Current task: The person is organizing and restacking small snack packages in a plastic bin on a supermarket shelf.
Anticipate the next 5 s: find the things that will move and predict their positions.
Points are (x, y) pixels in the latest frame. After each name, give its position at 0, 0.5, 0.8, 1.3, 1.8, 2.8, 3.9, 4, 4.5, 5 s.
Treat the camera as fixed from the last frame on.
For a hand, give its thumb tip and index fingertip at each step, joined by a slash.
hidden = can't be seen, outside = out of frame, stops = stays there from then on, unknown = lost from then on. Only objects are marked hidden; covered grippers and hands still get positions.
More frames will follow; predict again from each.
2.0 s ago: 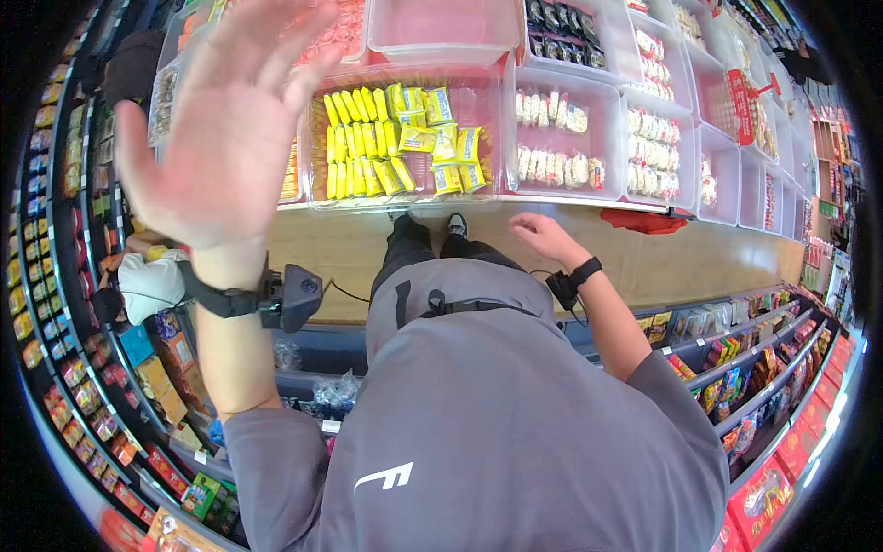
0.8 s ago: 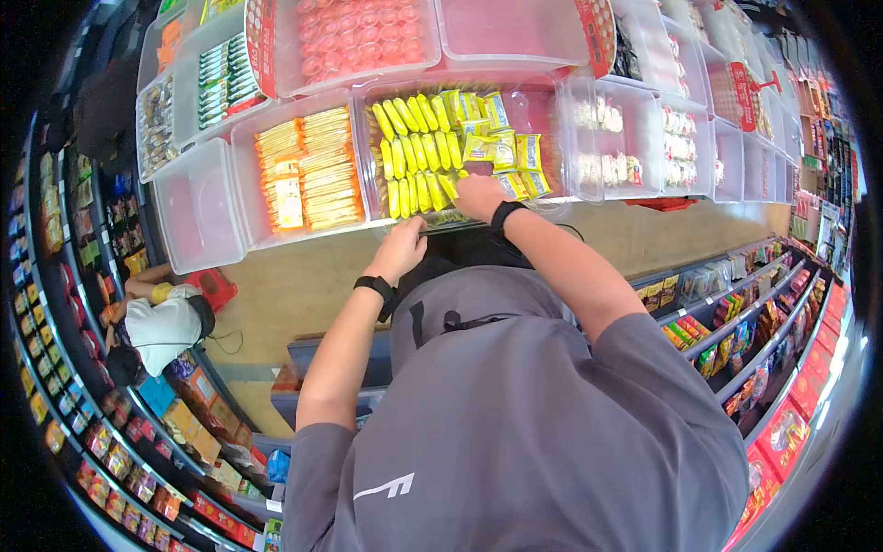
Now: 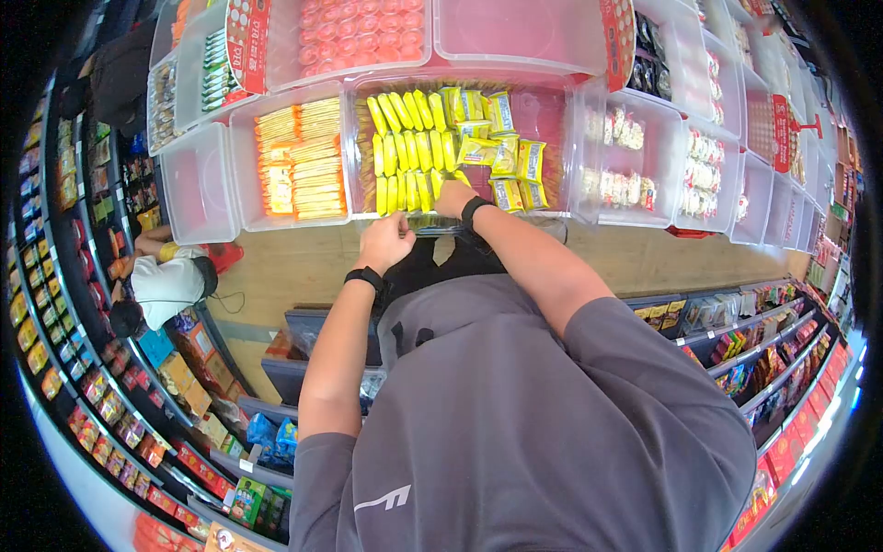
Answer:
left hand: (410, 234)/(403, 230) (407, 232)/(402, 226) (406, 228)/(402, 225) (403, 225)/(399, 224) (439, 204)/(441, 199) (460, 202)/(450, 197) (445, 203)/(440, 195) (443, 204)/(438, 196) (451, 194)/(449, 181) (474, 186)/(468, 170)
right hand: (439, 204)/(444, 201) (436, 199)/(448, 198) (433, 199)/(445, 196) (432, 200)/(444, 196) (464, 180)/(477, 170) (452, 185)/(459, 184) (483, 151)/(488, 136) (483, 153)/(489, 135) (481, 168)/(489, 155) (474, 164)/(482, 162)

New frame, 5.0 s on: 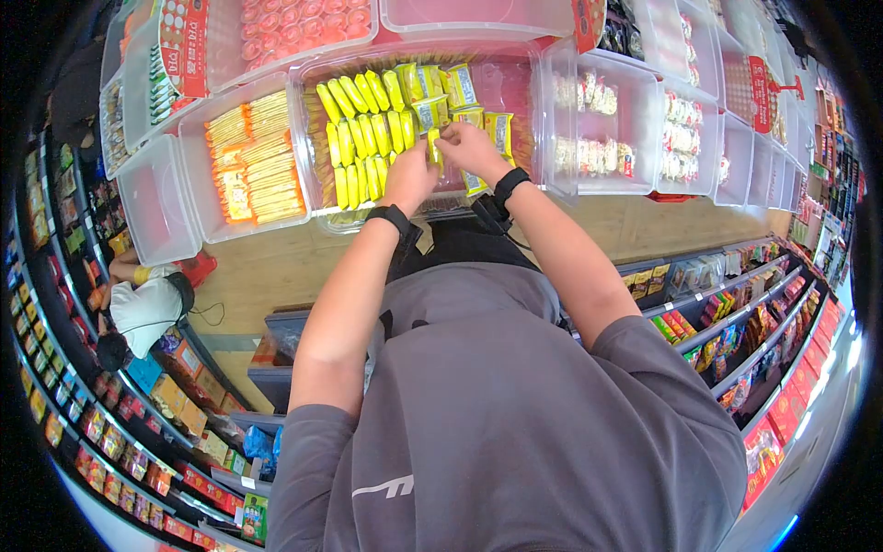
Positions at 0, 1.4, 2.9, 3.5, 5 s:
yellow snack packet: (435, 146) (418, 169) (436, 168) (427, 177) hidden
left hand: (438, 167)/(429, 150) (415, 184)/(418, 171) (423, 158)/(427, 150) (420, 163)/(425, 161) (431, 167)/(432, 166)
right hand: (435, 143)/(444, 140) (422, 174)/(426, 165) (466, 168)/(469, 161) (442, 183)/(437, 184) (485, 174)/(494, 170)

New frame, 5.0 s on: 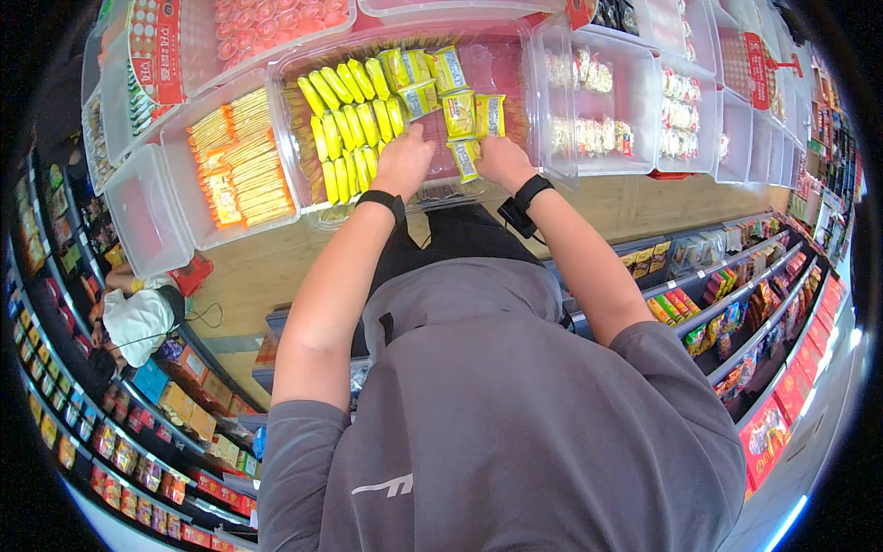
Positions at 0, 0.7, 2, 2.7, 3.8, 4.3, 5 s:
yellow snack packet: (465, 160) (473, 157) (453, 158) (421, 151) (429, 147) stops
left hand: (422, 155)/(423, 154) (457, 169)/(458, 160) (448, 175)/(446, 160) (439, 185)/(439, 172) (470, 163)/(467, 155) (493, 137)/(481, 125) (479, 144)/(470, 131)
right hand: (480, 158)/(488, 154) (469, 168)/(482, 153) (450, 152)/(451, 156) (426, 151)/(437, 152) (486, 132)/(498, 114) (482, 120)/(505, 104) (478, 122)/(488, 116)

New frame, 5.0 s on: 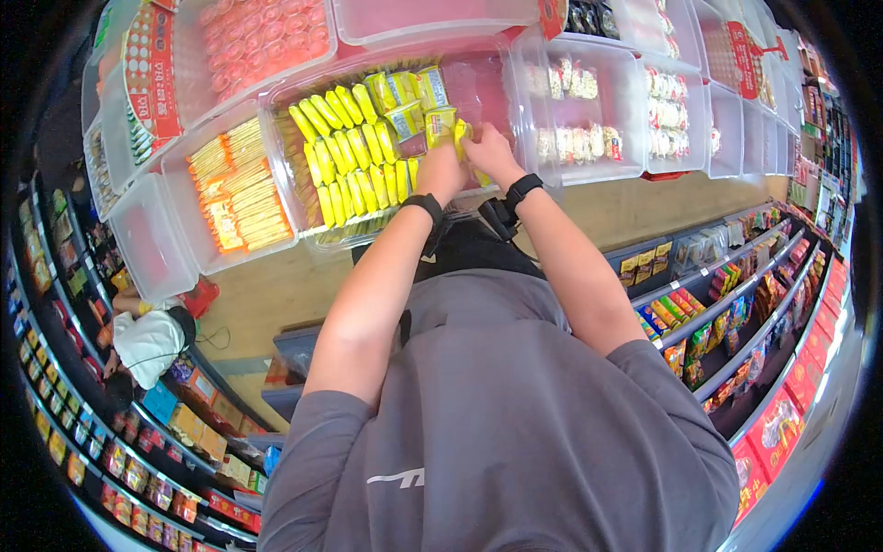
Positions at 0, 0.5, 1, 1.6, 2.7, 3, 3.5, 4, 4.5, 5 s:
yellow snack packet: (461, 137) (441, 163) (427, 165) (423, 167) (423, 172) (424, 163) stops
yellow snack packet: (481, 175) (481, 175) (481, 175) (481, 175) (481, 175) (471, 167) (472, 163) (474, 159) (454, 165) (449, 166)
left hand: (466, 162)/(457, 149) (446, 195)/(440, 188) (429, 195)/(423, 192) (422, 193)/(426, 187) (425, 193)/(422, 192) (440, 191)/(437, 187) (468, 188)/(467, 171) (453, 171)/(449, 153) (443, 169)/(434, 157) (451, 190)/(439, 181)
right hand: (464, 140)/(474, 132) (442, 170)/(452, 154) (429, 177)/(437, 153) (425, 179)/(430, 160) (443, 159)/(445, 142) (475, 150)/(479, 137) (475, 151)/(477, 142) (482, 153)/(484, 145) (469, 150)/(472, 146) (452, 163)/(456, 163)

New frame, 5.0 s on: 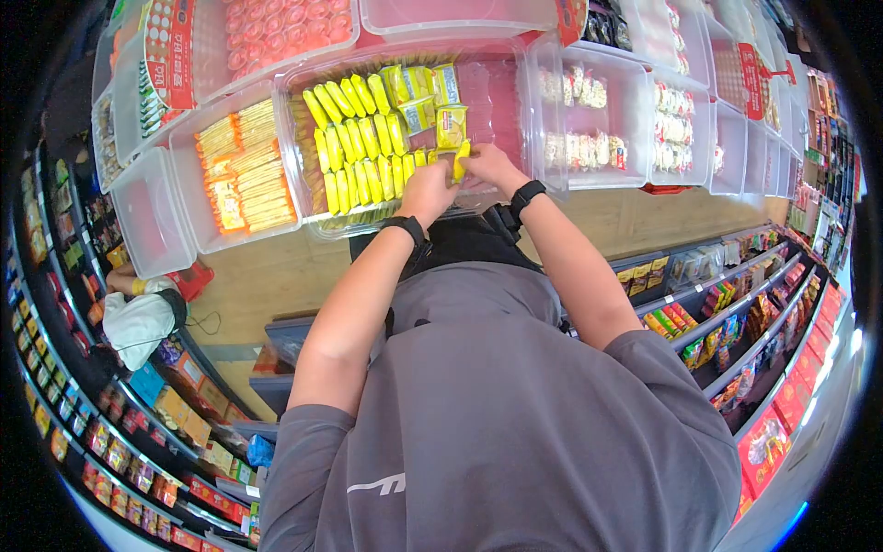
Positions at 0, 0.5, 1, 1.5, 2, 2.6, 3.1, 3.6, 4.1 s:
yellow snack packet: (459, 160) (445, 156) (442, 159) (445, 159) (450, 146) stops
yellow snack packet: (451, 127) (451, 127) (451, 127) (451, 127) (448, 124) (471, 130) (472, 130) (461, 151) (456, 157)
left hand: (458, 185)/(447, 176) (446, 196)/(438, 192) (441, 193)/(448, 178) (443, 190)/(447, 182) (440, 192)/(436, 190) (445, 179)/(441, 177) (456, 167)/(452, 145) (459, 186)/(457, 181) (458, 185)/(462, 175)
right hand: (460, 160)/(464, 161) (446, 163)/(451, 152) (444, 167)/(449, 153) (455, 150)/(464, 143) (444, 129)/(462, 124) (467, 135)/(483, 131) (471, 134)/(486, 127) (458, 163)/(470, 154) (461, 155)/(468, 159)

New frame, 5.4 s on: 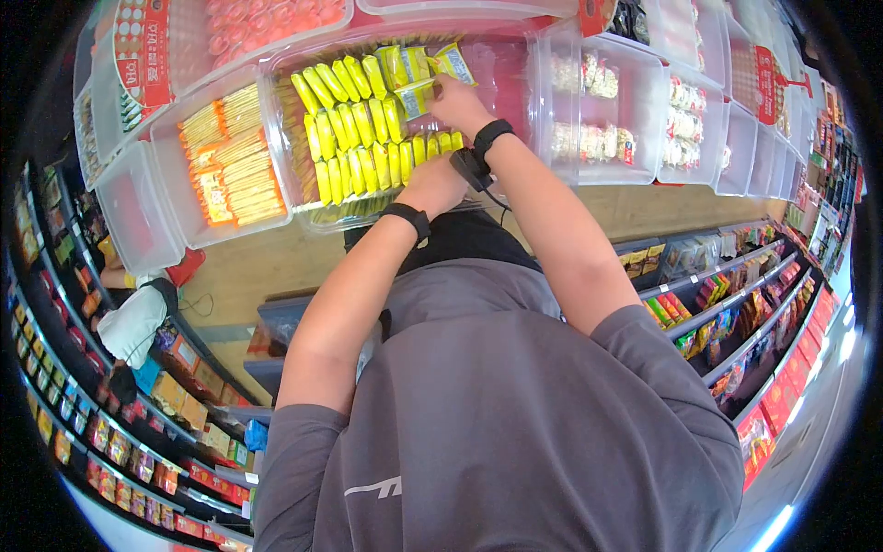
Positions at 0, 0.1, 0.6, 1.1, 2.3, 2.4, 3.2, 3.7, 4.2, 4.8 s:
yellow snack packet: (417, 99) (413, 103) (423, 103) (445, 107) (470, 157) (470, 157) (476, 148) (476, 145) (473, 151) (466, 157)
left hand: (463, 176)/(456, 171) (456, 176)/(450, 172) (410, 118)/(407, 93) (436, 127)/(424, 118) (464, 173)/(463, 166) (464, 175)/(462, 168) (464, 173)/(461, 167) (459, 170)/(457, 166) (457, 171)/(458, 161) (452, 167)/(465, 152)
right hand: (425, 98)/(433, 86) (421, 100)/(430, 89) (434, 106)/(439, 91) (458, 106)/(466, 114) (472, 149)/(469, 135) (472, 147)/(469, 135) (482, 135)/(484, 122) (476, 136)/(480, 124) (467, 140)/(472, 128) (463, 148)/(455, 134)

